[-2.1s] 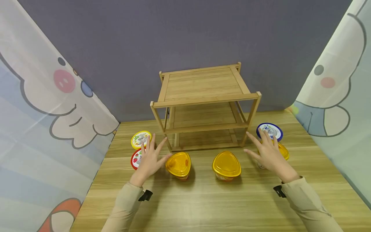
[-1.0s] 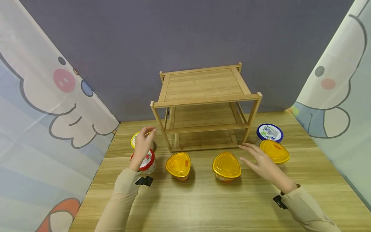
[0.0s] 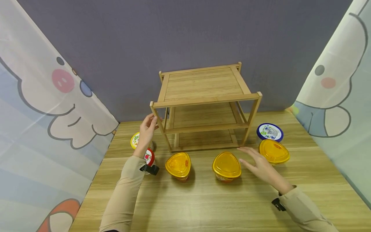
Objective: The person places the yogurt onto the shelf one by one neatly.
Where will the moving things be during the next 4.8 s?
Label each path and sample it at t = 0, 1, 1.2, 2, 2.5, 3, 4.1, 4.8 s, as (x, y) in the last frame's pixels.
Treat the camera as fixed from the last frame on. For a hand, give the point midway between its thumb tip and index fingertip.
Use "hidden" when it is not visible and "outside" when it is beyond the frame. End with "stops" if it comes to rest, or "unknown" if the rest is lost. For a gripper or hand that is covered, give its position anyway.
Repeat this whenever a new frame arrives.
peach cup with orange triangular lid: (227, 167) (227, 167) (227, 167) (226, 166) (225, 165) (222, 159) (214, 131) (201, 115)
right hand: (241, 157) (226, 167) (225, 168) (226, 169) (224, 167) (222, 160) (213, 127) (200, 108)

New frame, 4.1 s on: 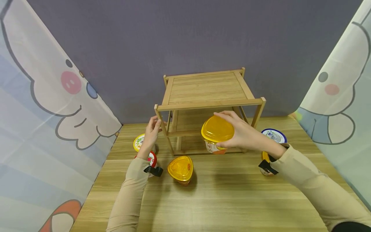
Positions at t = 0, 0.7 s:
peach cup with orange triangular lid: (217, 134) (205, 118)
right hand: (217, 130) (204, 111)

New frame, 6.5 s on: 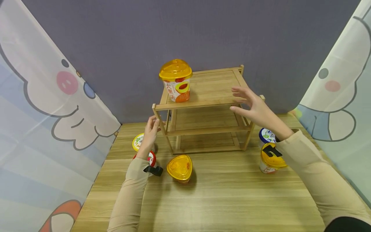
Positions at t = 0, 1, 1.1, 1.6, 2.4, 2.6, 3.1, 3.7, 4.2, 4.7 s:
right hand: (233, 96) (254, 129) (256, 132) (269, 145) (275, 157) (275, 157) (272, 158) (270, 160) (270, 159) (269, 157)

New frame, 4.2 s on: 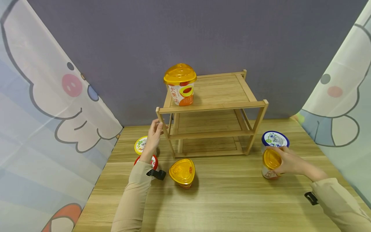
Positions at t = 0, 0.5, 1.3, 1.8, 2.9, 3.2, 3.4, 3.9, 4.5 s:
peach cup with orange triangular lid: (276, 163) (275, 162) (271, 152) (268, 144) (256, 124) (253, 118) (250, 114) (245, 103) (241, 87)
right hand: (274, 163) (273, 161) (269, 151) (264, 143) (251, 119) (248, 112) (246, 107) (240, 92) (235, 71)

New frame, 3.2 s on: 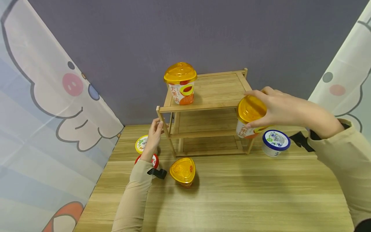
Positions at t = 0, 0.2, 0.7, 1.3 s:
peach cup with orange triangular lid: (253, 117) (250, 113) (246, 101) (241, 86)
right hand: (248, 111) (246, 106) (241, 91) (236, 70)

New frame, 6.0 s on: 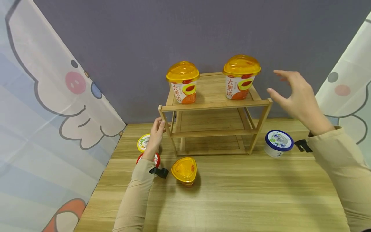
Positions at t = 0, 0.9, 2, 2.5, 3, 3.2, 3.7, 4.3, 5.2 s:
right hand: (276, 78) (283, 106) (289, 133) (289, 139) (286, 142) (284, 143) (282, 144) stops

